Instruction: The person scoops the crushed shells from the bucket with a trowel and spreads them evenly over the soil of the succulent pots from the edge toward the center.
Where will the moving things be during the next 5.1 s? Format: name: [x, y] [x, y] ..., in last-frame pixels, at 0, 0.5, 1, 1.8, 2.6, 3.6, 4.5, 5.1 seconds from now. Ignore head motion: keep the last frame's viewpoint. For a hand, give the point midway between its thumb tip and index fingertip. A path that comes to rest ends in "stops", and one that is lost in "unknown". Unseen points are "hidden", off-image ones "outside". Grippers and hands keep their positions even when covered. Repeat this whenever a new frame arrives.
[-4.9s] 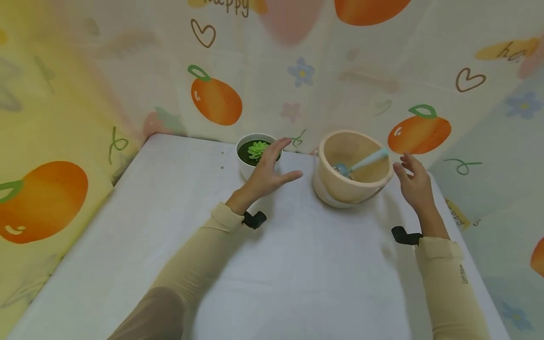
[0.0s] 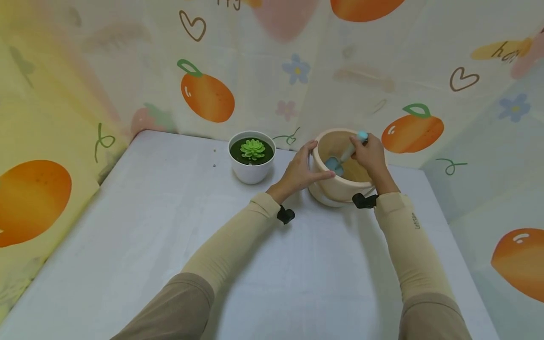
light blue trowel: [345, 156] [348, 158] [346, 157] [345, 158] [354, 155] [373, 150] [378, 154] [374, 150]
scoop of crushed shells: hidden hidden hidden hidden [332, 165] [347, 153] [353, 154] [348, 152]
right hand: [349, 139] [352, 142] [351, 140] [349, 141] [368, 136] [395, 135] [402, 139] [400, 135]

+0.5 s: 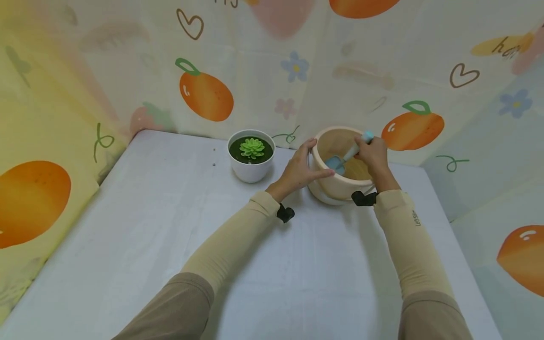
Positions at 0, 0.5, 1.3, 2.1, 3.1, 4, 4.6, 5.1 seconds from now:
light blue trowel: [348, 156] [346, 156] [345, 156] [354, 153] [373, 148] [378, 152] [373, 148] [368, 146]
scoop of crushed shells: hidden hidden hidden [331, 164] [347, 151] [353, 153] [347, 150] [340, 147]
left hand: [319, 155] [319, 156] [319, 156] [319, 156] [319, 156] [319, 155] [314, 154] [306, 151]
right hand: [351, 140] [351, 139] [349, 139] [367, 134] [395, 133] [402, 137] [400, 133] [396, 131]

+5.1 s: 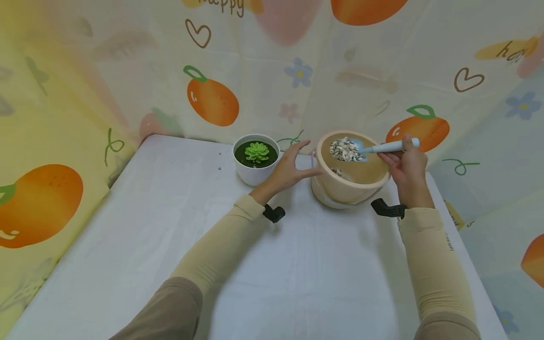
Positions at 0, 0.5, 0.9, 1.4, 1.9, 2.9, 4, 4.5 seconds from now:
light blue trowel: [371, 149] [358, 142] [335, 136] [317, 136] [304, 134] [281, 139] stops
scoop of crushed shells: [344, 150] [331, 142] [309, 139] [291, 137] [278, 137] [256, 145] stops
left hand: [310, 155] [295, 147] [279, 144] [262, 142] [248, 143] [240, 153] stops
right hand: [400, 135] [386, 128] [361, 125] [340, 122] [326, 121] [301, 125] stops

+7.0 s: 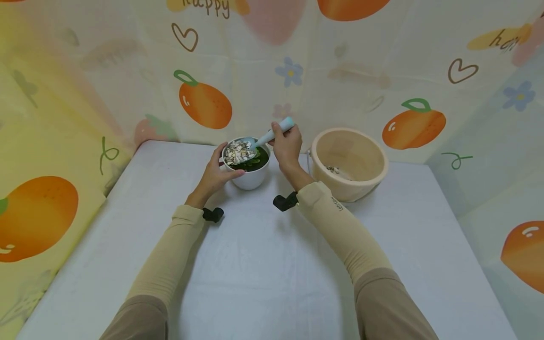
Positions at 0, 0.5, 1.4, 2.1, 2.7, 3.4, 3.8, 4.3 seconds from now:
right hand: [270, 124] [270, 125] [266, 125] [262, 125] stops

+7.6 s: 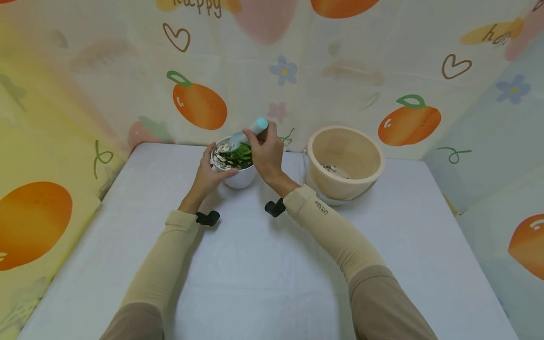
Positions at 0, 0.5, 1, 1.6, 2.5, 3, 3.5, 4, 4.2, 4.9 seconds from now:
light blue trowel: [244, 136] [242, 137] [241, 137] [239, 137] [237, 137] [243, 136] [250, 135] [254, 136] [255, 137] [264, 134]
right hand: [245, 127] [242, 129] [240, 129] [236, 128] [236, 127] [242, 125] [256, 124] [261, 126] [262, 125] [273, 124]

